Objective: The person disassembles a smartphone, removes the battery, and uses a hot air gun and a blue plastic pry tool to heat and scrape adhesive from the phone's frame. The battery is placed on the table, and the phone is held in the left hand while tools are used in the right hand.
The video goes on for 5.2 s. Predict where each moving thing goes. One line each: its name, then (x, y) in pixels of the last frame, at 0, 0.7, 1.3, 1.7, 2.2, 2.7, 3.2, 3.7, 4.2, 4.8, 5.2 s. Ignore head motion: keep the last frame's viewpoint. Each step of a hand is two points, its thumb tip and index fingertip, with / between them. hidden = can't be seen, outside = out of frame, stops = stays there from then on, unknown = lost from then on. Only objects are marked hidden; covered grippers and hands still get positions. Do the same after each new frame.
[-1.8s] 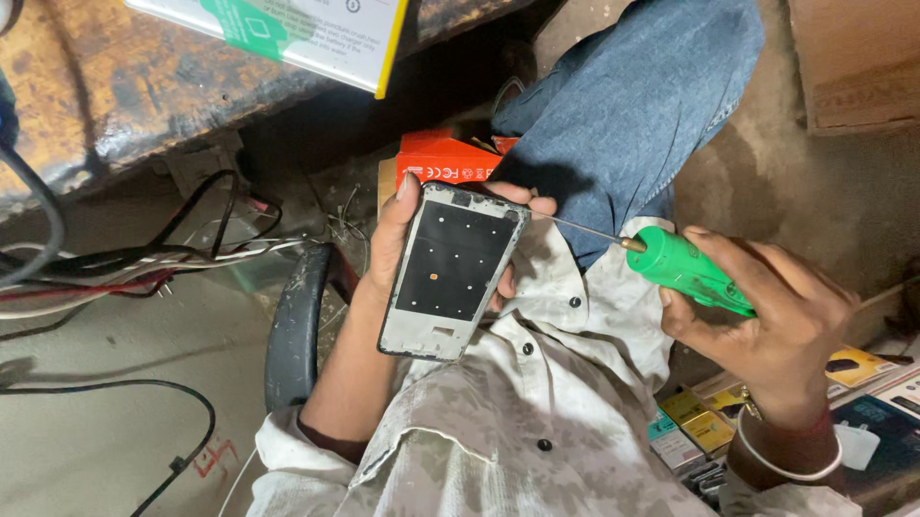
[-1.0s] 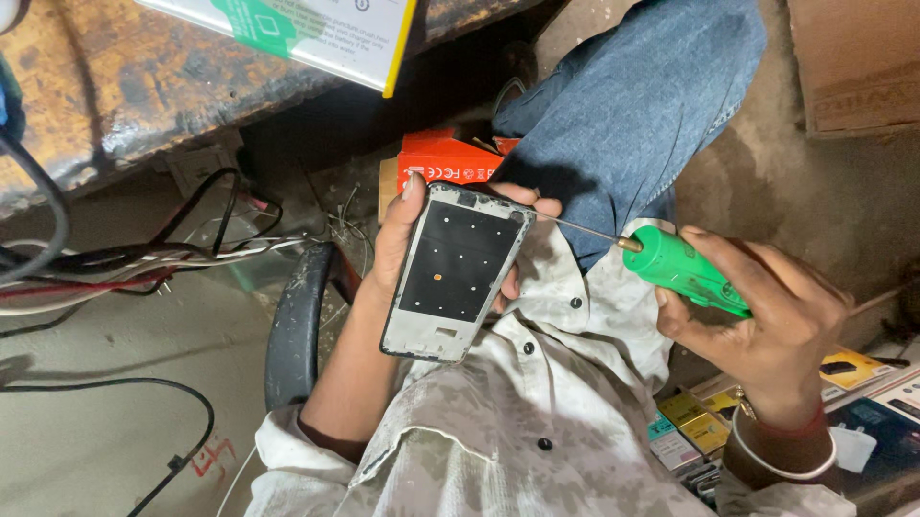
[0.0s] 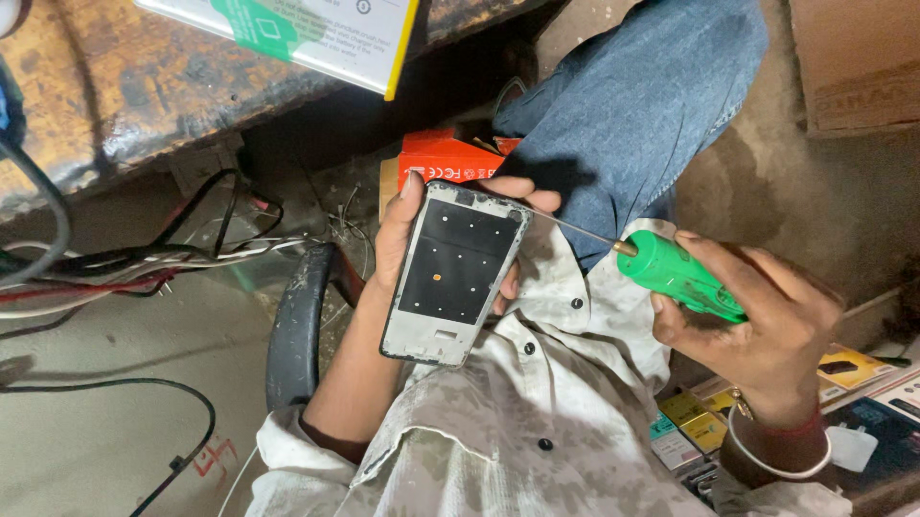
gray and black smartphone frame: (454, 271) (458, 272) (457, 273) (459, 273) (463, 274) (462, 276) (465, 284) (467, 284) (469, 286) (469, 295) (467, 293)
green rotary glue remover tool with metal rod: (666, 269) (654, 265) (647, 265) (641, 264) (638, 263) (658, 259) (677, 258) (676, 255) (675, 254) (692, 252) (696, 257)
left hand: (403, 167)/(525, 190) (408, 169)/(524, 199) (409, 171)/(523, 200) (411, 172)/(527, 202) (419, 176)/(533, 201) (433, 180)/(541, 213) (456, 192)/(555, 229) (458, 192)/(557, 229) (465, 196)/(558, 236) (479, 205)/(562, 264) (471, 203)/(560, 252)
right hand: (664, 280)/(689, 235) (657, 279)/(680, 231) (650, 276)/(675, 229) (643, 275)/(670, 226) (640, 275)/(665, 223) (660, 275)/(687, 229) (679, 278)/(709, 227) (675, 274)/(707, 224) (675, 275)/(706, 225) (694, 275)/(734, 219) (700, 280)/(735, 223)

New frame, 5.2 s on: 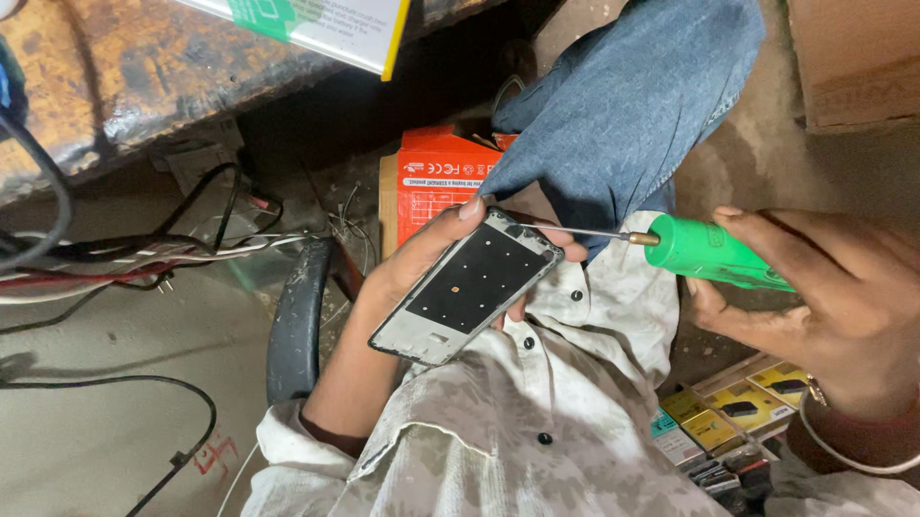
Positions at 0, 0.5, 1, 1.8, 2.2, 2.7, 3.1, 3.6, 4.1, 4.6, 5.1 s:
gray and black smartphone frame: (469, 284) (464, 285) (466, 294) (496, 298) (488, 233) (461, 175) (410, 152) (400, 135) (350, 125) (358, 127) (372, 124)
green rotary glue remover tool with metal rod: (697, 248) (696, 250) (747, 238) (557, 261) (653, 201) (613, 191) (589, 197) (561, 210) (555, 231) (630, 233) outside
left hand: (473, 193)/(561, 244) (466, 196)/(557, 241) (479, 201)/(565, 236) (499, 245)/(519, 235) (443, 145)/(548, 135) (406, 168)/(528, 139) (349, 150)/(486, 114) (314, 127)/(462, 95) (256, 121)/(396, 70) (274, 129)/(392, 70) (284, 125)/(407, 73)
right hand: (701, 272)/(736, 213) (698, 268)/(734, 212) (736, 277)/(763, 228) (543, 298)/(551, 242) (603, 226)/(613, 194) (560, 205)/(577, 191) (547, 217)/(557, 200) (549, 242)/(577, 194) (550, 256)/(569, 205) (625, 259)/(661, 196) unknown

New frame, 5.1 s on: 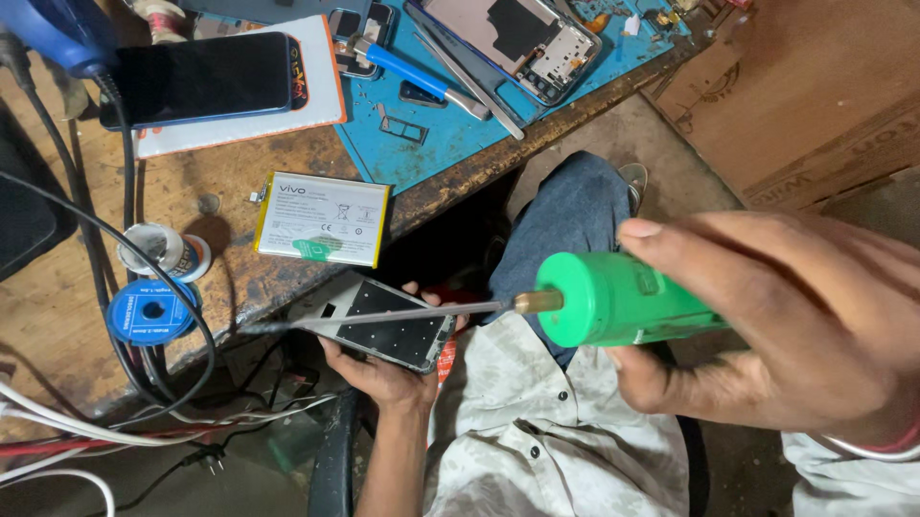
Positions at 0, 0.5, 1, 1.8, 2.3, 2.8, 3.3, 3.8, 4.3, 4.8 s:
gray and black smartphone frame: (377, 322) (366, 341) (359, 319) (329, 339) (327, 341) (344, 326) (351, 324) (355, 320) (365, 317) (379, 316)
green rotary glue remover tool with metal rod: (604, 299) (400, 305) (432, 321) (507, 331) (506, 332) (530, 343) (540, 354) stops
left hand: (319, 338)/(396, 284) (317, 336)/(353, 280) (323, 332)/(368, 281) (280, 370)/(358, 290) (278, 382)/(352, 296) (299, 359)/(383, 292) (304, 361)/(386, 297) (306, 356)/(390, 297) (314, 342)/(403, 298) (329, 347)/(414, 296)
right hand: (615, 323)/(650, 221) (446, 333)/(429, 245) (468, 346)/(462, 262) (512, 344)/(507, 310) (509, 346)/(508, 311) (533, 359)/(538, 322) (541, 371)/(549, 333) stops

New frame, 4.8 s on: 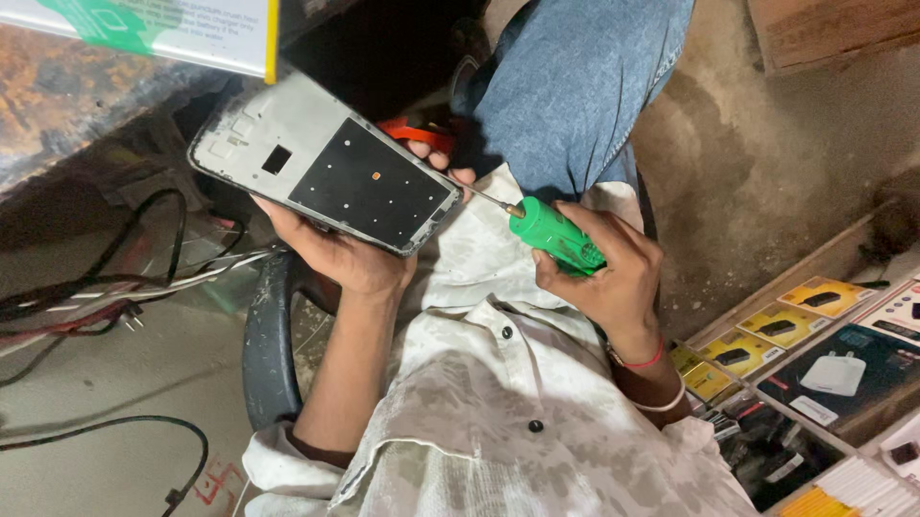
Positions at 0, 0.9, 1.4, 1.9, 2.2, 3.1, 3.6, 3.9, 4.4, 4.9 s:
gray and black smartphone frame: (331, 167) (349, 168) (358, 166) (370, 167) (381, 166) (409, 186) (449, 198) (477, 216) (494, 226) (499, 229)
green rotary glue remover tool with metal rod: (548, 231) (551, 232) (553, 232) (557, 228) (559, 223) (580, 211) (684, 185) (787, 161) (794, 151) (776, 148)
left hand: (255, 209)/(385, 138) (278, 198)/(385, 136) (283, 199)/(415, 145) (299, 193)/(424, 154) (306, 193)/(426, 150) (329, 207)/(465, 165) (362, 204)/(482, 166) (391, 199)/(509, 200) (414, 205)/(513, 201) (421, 213)/(517, 209)
right hand: (540, 249)/(565, 205) (541, 251)/(569, 206) (540, 249)/(570, 205) (543, 246)/(575, 202) (544, 243)/(578, 197) (566, 231)/(606, 183) (663, 206)/(722, 156) (706, 225)/(743, 160) (713, 225)/(730, 157) (713, 221)/(726, 156)

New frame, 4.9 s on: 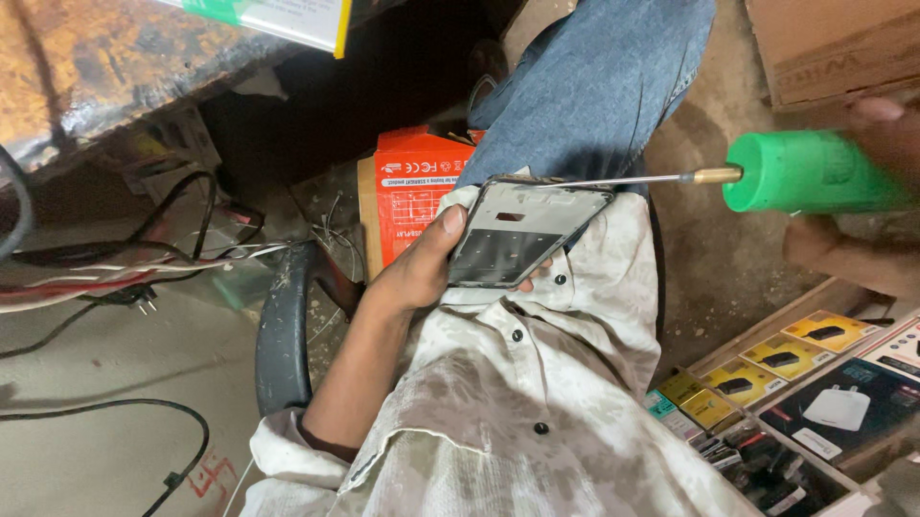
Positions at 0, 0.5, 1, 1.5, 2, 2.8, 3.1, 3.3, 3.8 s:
gray and black smartphone frame: (522, 231) (506, 227) (526, 240) (511, 258) (446, 244) (426, 233) (426, 235) (422, 234) (404, 232)
green rotary glue remover tool with metal rod: (788, 171) (831, 176) (725, 190) (642, 202) (566, 209) (560, 240) (561, 238) (564, 240) (568, 243)
left hand: (452, 209)/(537, 215) (433, 201)/(526, 212) (458, 208)/(537, 215) (466, 213)/(552, 256) (405, 185)/(506, 139) (372, 184)/(466, 130) (372, 186)/(466, 127) (366, 184)/(463, 124) (365, 167)/(482, 156)
right hand: (725, 236)/(741, 176) (728, 242)/(743, 183) (702, 251)/(715, 195) (585, 235)/(609, 209) (554, 236)/(574, 189) (555, 261)/(573, 217) (555, 258)/(574, 214) (557, 260)/(576, 216) (564, 262)/(583, 217)

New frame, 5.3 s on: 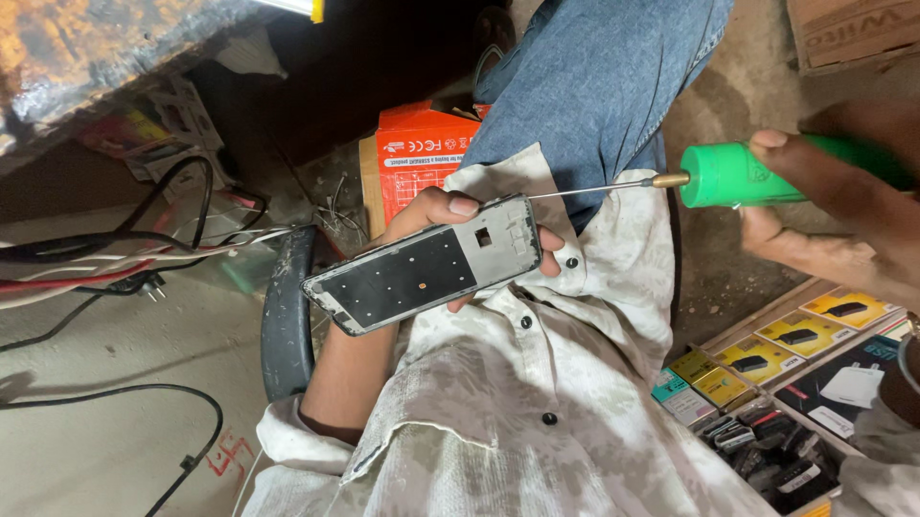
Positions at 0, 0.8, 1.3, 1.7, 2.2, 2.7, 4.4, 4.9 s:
gray and black smartphone frame: (425, 266) (425, 267) (436, 265) (441, 263) (454, 263) (472, 261) (509, 208) (504, 226)
green rotary glue remover tool with metal rod: (747, 174) (722, 178) (688, 183) (659, 181) (631, 182) (602, 187) hidden hidden
left hand: (459, 201)/(545, 248) (472, 203)/(551, 248) (488, 199)/(555, 244) (493, 191)/(561, 231) (510, 210)/(558, 237) (524, 193)/(566, 230) (455, 136)/(520, 76) (443, 129)/(517, 107)
right hand: (755, 207)/(742, 165) (738, 225)/(712, 163) (704, 218)/(681, 157) (688, 213)/(651, 154) (646, 215)/(632, 156) (630, 210)/(595, 158) unknown

